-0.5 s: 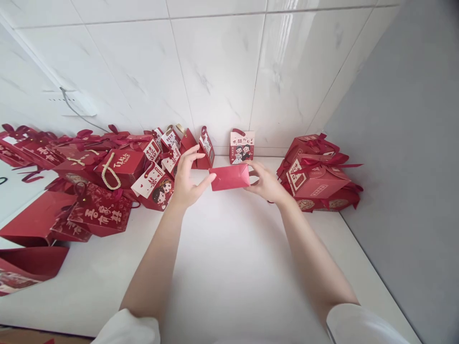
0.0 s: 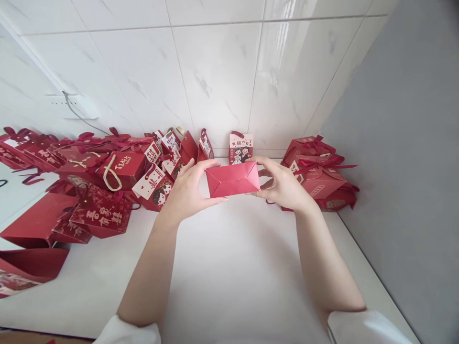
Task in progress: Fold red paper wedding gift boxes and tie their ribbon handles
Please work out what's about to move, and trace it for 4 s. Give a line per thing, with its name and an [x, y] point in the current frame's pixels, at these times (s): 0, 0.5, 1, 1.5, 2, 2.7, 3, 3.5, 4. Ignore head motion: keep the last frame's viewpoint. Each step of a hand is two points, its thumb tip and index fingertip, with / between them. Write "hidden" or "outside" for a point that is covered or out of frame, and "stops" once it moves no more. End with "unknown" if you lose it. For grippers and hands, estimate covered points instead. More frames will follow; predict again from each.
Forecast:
red floral gift box with gold characters: [232, 179] [229, 189] [220, 178] [219, 166] [225, 184] [230, 210] [230, 210] stops
left hand: [228, 200]/[220, 162] [223, 203]/[226, 178] [207, 192]/[202, 160] [209, 185]/[192, 154] [205, 175]/[210, 175] [224, 198]/[221, 207] [221, 200]/[220, 210] [221, 200]/[225, 209] [219, 197]/[227, 193]
right hand: [251, 191]/[247, 160] [231, 203]/[225, 177] [258, 180]/[247, 179] [263, 173]/[252, 170] [266, 171]/[252, 168] [229, 191]/[224, 187] [245, 192]/[242, 193] [251, 198]/[250, 198] [240, 203]/[241, 206]

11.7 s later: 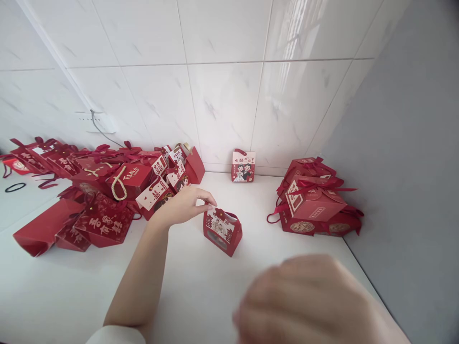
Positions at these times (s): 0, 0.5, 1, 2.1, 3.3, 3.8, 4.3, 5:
red window gift box with white cartoon flap: [222, 230] [219, 227] [220, 227] [220, 227] [221, 226] [220, 225] [218, 217] [219, 216]
left hand: [215, 206]/[217, 208] [210, 207]/[214, 211] [209, 209]/[214, 212] [214, 209]/[216, 213] [216, 211]/[216, 215] [217, 213]/[212, 217] [214, 201]/[212, 213] [214, 199]/[218, 201]
right hand: [247, 296]/[240, 299] [242, 214]/[228, 215] [246, 212]/[239, 216] [232, 206]/[228, 210] [231, 210]/[228, 217] [229, 208]/[227, 217] [230, 201]/[225, 206] [228, 199]/[226, 203]

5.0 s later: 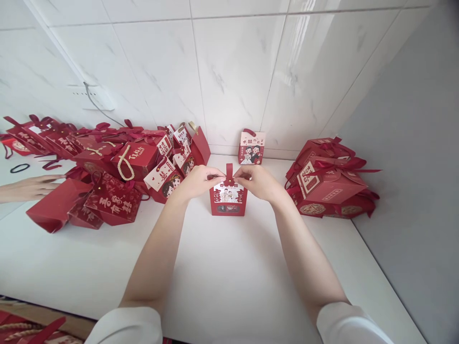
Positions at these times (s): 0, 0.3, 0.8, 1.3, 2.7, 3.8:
red window gift box with white cartoon flap: [229, 196] [229, 196] [229, 198] [226, 180] [225, 176] [226, 176]
left hand: [224, 179]/[227, 181] [224, 179]/[227, 182] [227, 183]/[225, 186] [220, 172]/[214, 164] [211, 173]/[218, 172] [211, 174]/[218, 171]
right hand: [238, 180]/[236, 183] [240, 181]/[237, 183] [237, 183]/[236, 187] [238, 170]/[242, 164] [237, 175]/[234, 176] [237, 175]/[234, 176]

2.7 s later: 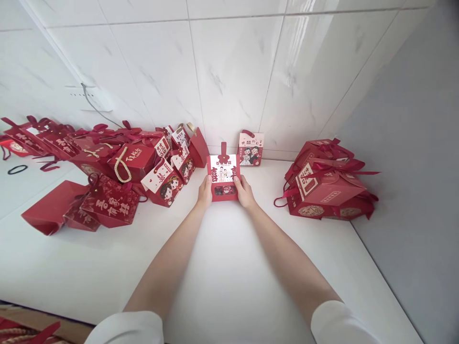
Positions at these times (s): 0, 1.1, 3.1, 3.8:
left hand: [209, 175]/[216, 173] [209, 175]/[217, 173] [200, 174]/[198, 181] [215, 180]/[211, 180]

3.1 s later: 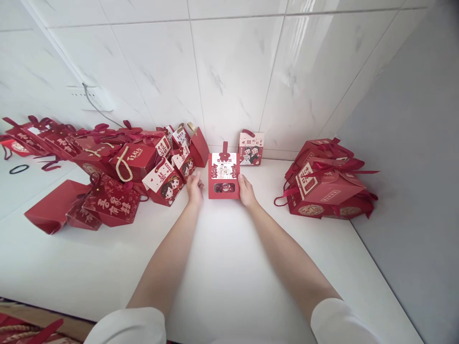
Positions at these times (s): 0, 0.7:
left hand: [200, 173]/[198, 181] [215, 180]/[212, 179]

